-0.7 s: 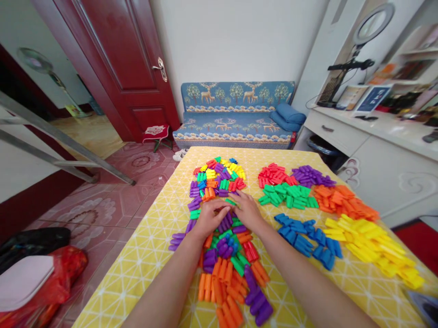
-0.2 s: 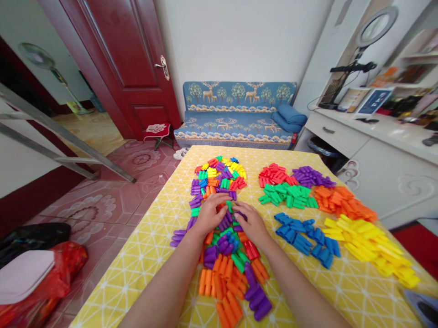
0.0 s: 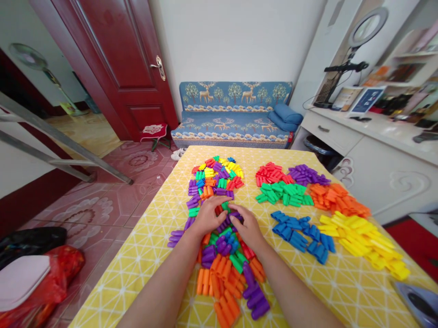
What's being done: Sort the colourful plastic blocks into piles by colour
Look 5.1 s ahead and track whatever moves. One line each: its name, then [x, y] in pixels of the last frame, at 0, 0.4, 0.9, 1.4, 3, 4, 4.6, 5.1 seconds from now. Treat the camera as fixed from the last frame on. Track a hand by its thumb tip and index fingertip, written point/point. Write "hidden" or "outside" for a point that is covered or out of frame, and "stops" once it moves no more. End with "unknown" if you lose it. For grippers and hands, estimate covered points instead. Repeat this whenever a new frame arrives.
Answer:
green plastic block: [225, 206] [230, 207] [285, 193] [288, 197] [286, 210] stops
left hand: [227, 212]/[233, 200] [231, 209]/[230, 202] [229, 207]/[231, 205] [228, 205]/[230, 204] [206, 189]/[214, 194] stops
right hand: [232, 217]/[227, 206] [231, 214]/[232, 206] [277, 188]/[280, 188] [277, 198]/[284, 190] [218, 209]/[221, 195] [240, 185]/[232, 183] [229, 211]/[229, 201] unknown

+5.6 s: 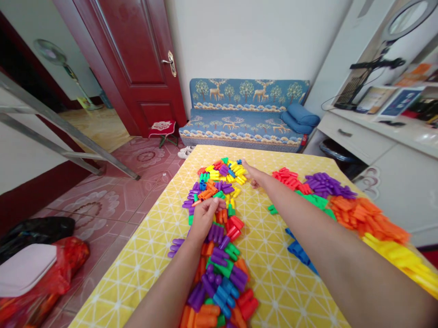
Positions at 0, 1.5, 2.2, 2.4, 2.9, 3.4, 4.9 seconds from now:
yellow plastic block: hidden [242, 184] [240, 194] [245, 209] [239, 216] [262, 211] [364, 231]
yellow plastic block: hidden hidden [229, 202] [228, 209] [227, 212] [221, 208] [220, 203]
left hand: [219, 198]/[225, 204] [217, 198]/[224, 203] [219, 200]/[225, 205] [231, 211]/[232, 203] [234, 217]/[236, 209] [226, 210]/[229, 204] [225, 208]/[226, 200]
right hand: [244, 157]/[241, 168] [249, 200]/[244, 190] [243, 199]/[243, 190] [240, 212]/[246, 201] [235, 220]/[241, 208] [260, 215]/[264, 207] [360, 230]/[359, 223]

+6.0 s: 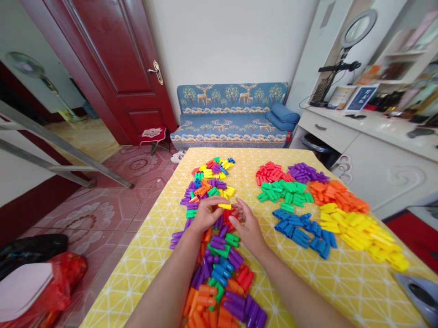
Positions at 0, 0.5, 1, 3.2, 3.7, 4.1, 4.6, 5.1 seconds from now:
yellow plastic block: [224, 206] [229, 210] [273, 208] hidden hidden hidden hidden hidden
red plastic block: [245, 278] [245, 278] [245, 278] [245, 278] [245, 278] [245, 278] [245, 278] [242, 263]
right hand: [232, 217]/[236, 198] [231, 215]/[232, 205] [263, 216]/[272, 202] [237, 167]/[238, 157] [233, 172]/[235, 169] [245, 202]/[236, 191] [263, 265]/[244, 255] [237, 278]/[229, 261]

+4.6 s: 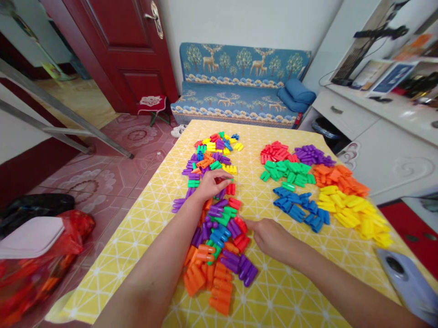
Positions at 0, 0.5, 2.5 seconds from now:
red plastic block: [242, 242] [239, 230] hidden
right hand: [258, 233]/[241, 224] [234, 241]/[228, 226] [257, 168]/[255, 165]

